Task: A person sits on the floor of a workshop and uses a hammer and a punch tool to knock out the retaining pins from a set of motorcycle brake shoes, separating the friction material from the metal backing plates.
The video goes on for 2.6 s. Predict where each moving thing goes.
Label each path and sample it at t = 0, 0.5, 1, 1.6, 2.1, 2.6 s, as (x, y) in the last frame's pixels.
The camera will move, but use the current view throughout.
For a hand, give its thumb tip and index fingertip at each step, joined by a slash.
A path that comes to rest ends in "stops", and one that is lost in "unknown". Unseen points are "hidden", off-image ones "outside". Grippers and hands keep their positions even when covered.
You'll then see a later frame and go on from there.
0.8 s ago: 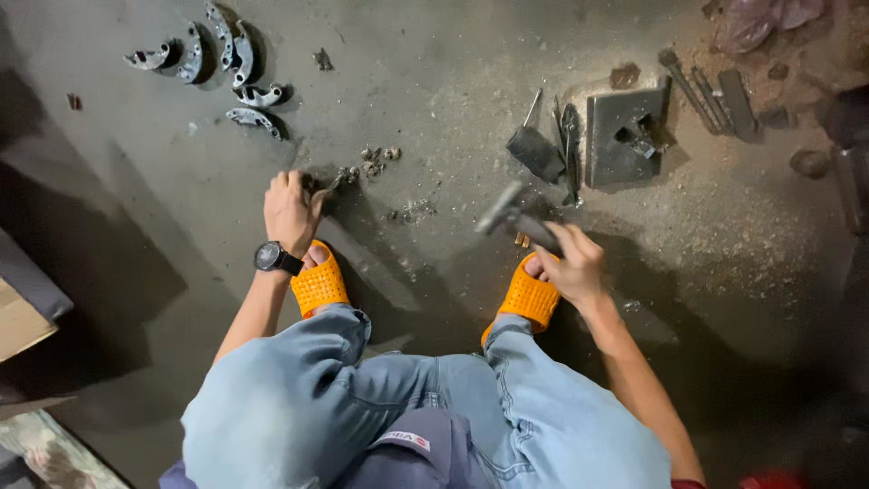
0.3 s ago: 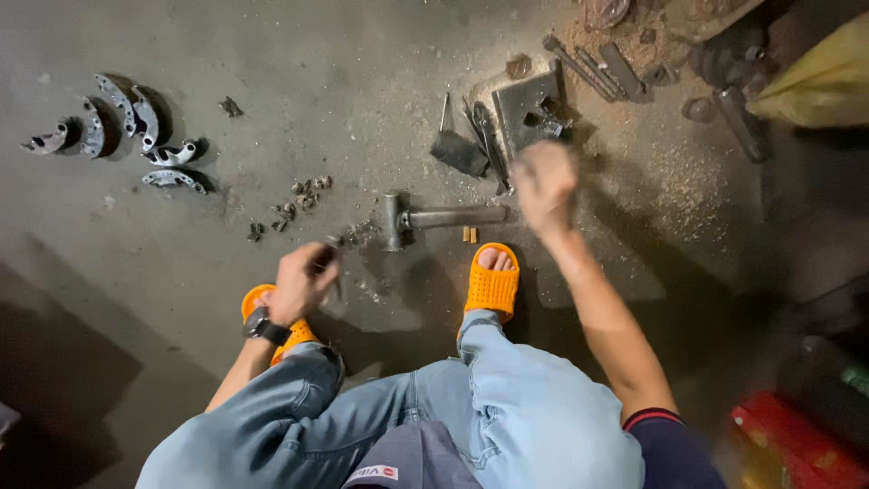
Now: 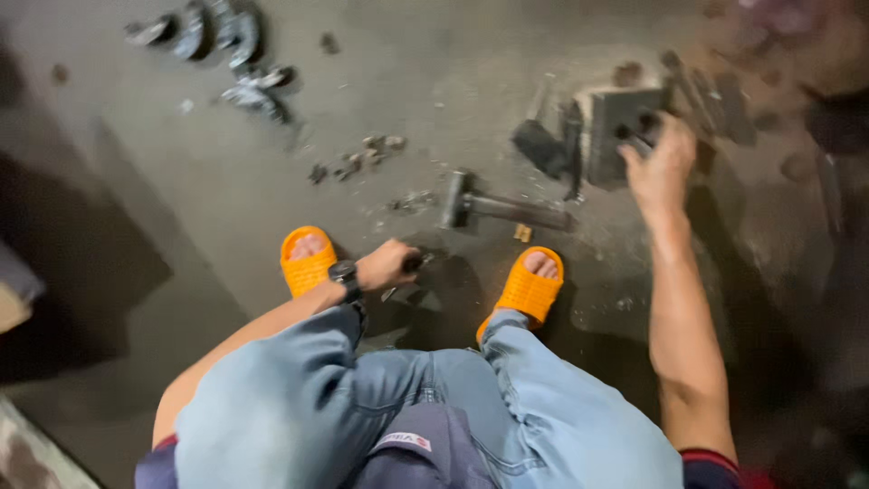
steel punch rod: (392, 291) (418, 294) stops
dark metal support piece: (639, 133) (489, 139) (410, 185) (319, 236) (322, 268) (305, 287)
small dark metal part: (413, 261) (338, 268) (341, 303) hidden hidden hidden
bunch of small metal clips: (377, 149) (377, 149) (363, 182) (346, 220) (352, 243) (323, 265)
left hand: (421, 281)/(414, 274) (356, 263)/(358, 268) (350, 295)/(356, 293) (308, 224)/(345, 211) (317, 249)/(335, 247) (282, 280)/(308, 265)
right hand: (624, 154)/(658, 125) (484, 158)/(484, 136) (321, 199)/(316, 156) (321, 242)/(308, 231) (294, 72)/(302, 53) (337, 222)/(339, 221)

